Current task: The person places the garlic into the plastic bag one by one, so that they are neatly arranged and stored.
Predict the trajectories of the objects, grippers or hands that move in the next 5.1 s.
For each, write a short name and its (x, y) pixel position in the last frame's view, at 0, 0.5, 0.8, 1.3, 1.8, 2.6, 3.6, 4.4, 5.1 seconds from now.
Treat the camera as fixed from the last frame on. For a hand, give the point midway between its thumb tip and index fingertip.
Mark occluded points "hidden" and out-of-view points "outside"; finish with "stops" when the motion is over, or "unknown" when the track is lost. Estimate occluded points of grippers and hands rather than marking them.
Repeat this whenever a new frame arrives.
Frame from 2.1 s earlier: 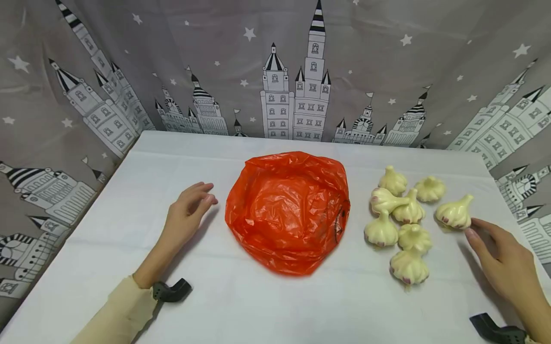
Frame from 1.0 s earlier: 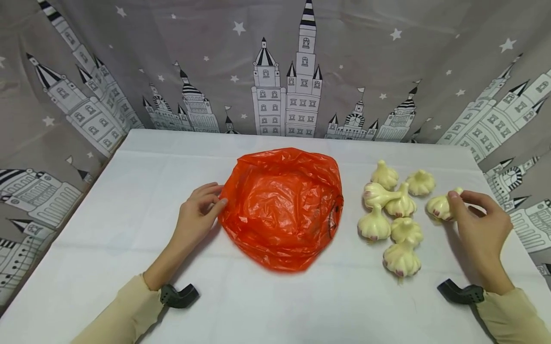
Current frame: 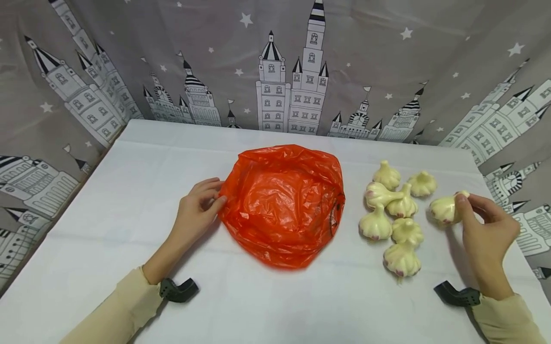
white garlic bulb: (445, 210) (447, 198) (436, 196) (429, 191) (399, 184) (350, 171) (292, 163) (264, 166) (257, 176)
right hand: (449, 194) (451, 181) (440, 179) (432, 174) (401, 166) (347, 151) (284, 144) (252, 150) (249, 159)

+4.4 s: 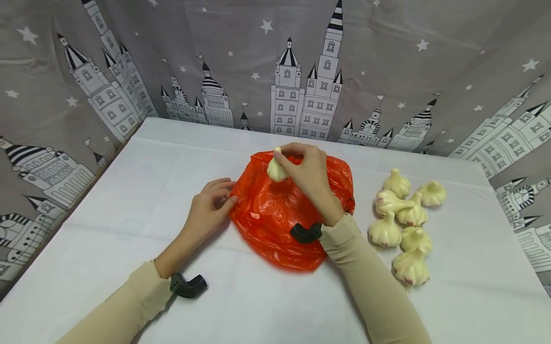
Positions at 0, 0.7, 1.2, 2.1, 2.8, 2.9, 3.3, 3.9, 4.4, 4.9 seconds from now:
white garlic bulb: (277, 168) (269, 178) (275, 179) stops
right hand: (266, 152) (262, 161) (263, 158) (270, 163) (297, 177) (301, 181) (317, 193) (347, 200) (376, 204) (409, 214)

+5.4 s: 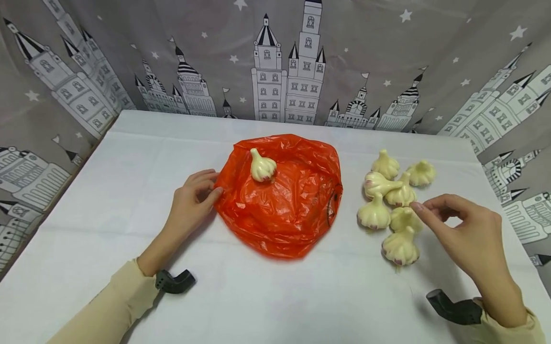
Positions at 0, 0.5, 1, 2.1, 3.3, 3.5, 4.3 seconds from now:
white garlic bulb: (399, 247) (399, 247) (399, 247) (382, 232) (313, 197) (304, 194) (262, 184)
right hand: (407, 209) (399, 232) (395, 232) (379, 214) (305, 180) (295, 176) (252, 170)

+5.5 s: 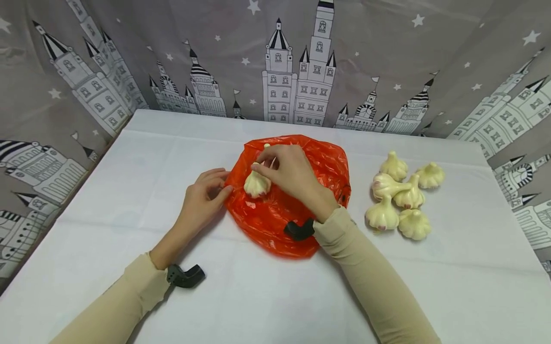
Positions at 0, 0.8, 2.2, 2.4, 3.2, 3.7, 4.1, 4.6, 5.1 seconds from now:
white garlic bulb: (415, 224) (415, 224) (415, 224) (415, 224) (415, 224) (415, 224) (417, 220) (419, 221) (424, 217)
right hand: (245, 165) (268, 169) (319, 197) (323, 202) (385, 203) (405, 203) (405, 213) (409, 212) (415, 202)

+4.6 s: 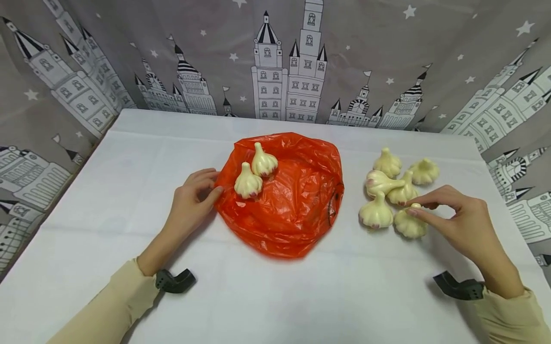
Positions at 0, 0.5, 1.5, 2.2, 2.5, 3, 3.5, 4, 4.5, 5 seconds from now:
white garlic bulb: (411, 222) (415, 216) (399, 189) (368, 190) (344, 186) (319, 191) (286, 195) (270, 201) (259, 210) (262, 210)
right hand: (402, 209) (408, 199) (389, 171) (354, 174) (328, 169) (302, 174) (265, 179) (248, 185) (237, 195) (237, 195)

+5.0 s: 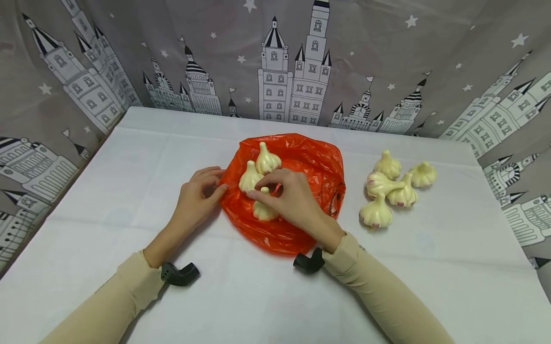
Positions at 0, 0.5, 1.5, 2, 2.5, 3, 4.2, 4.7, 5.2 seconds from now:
white garlic bulb: (375, 213) (375, 213) (375, 213) (375, 213) (375, 213) (374, 209) (361, 214) stops
right hand: (242, 192) (258, 182) (307, 192) (349, 192) (368, 187) (366, 194) (354, 204) (350, 206) (349, 207)

